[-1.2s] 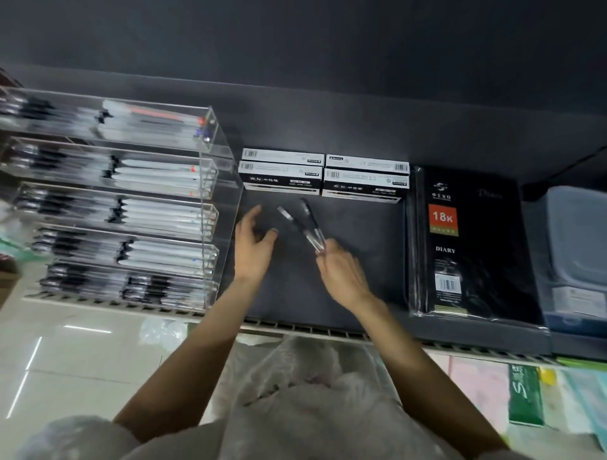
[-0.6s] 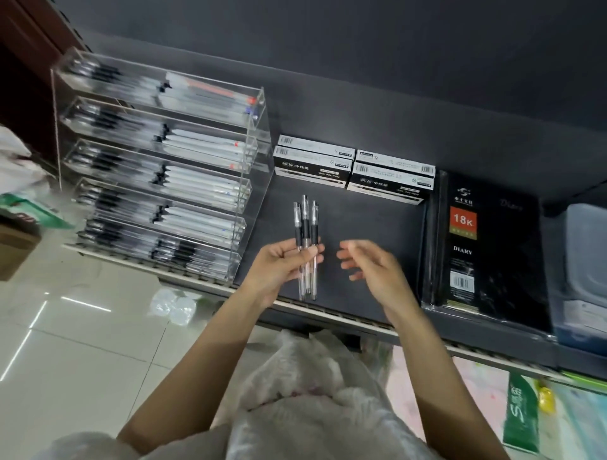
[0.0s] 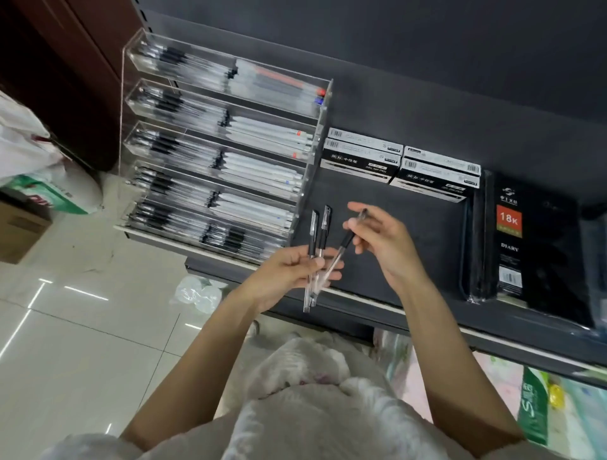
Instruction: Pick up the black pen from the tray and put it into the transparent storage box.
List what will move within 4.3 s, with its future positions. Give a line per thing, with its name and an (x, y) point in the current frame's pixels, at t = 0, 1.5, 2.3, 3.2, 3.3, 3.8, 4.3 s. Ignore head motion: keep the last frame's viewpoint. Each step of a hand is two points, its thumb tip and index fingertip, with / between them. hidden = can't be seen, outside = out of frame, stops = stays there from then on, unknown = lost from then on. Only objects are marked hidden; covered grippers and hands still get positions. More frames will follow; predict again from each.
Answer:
black gel pen: (321, 253) (146, 239) hidden hidden hidden hidden hidden
black gel pen: (310, 261) (142, 247) (127, 253) (147, 229) hidden hidden hidden
left hand: (323, 261)/(337, 252) (153, 239)/(158, 233) (132, 242)/(144, 240) (119, 227)/(125, 221) (115, 236)/(120, 217) (145, 236)/(156, 224) (141, 227)/(152, 218)
right hand: (349, 223)/(346, 207) (255, 257)/(238, 243) (188, 234)/(183, 228) (182, 230)/(181, 224) (177, 231)/(176, 225) (184, 241)/(180, 235) (189, 232)/(184, 224)

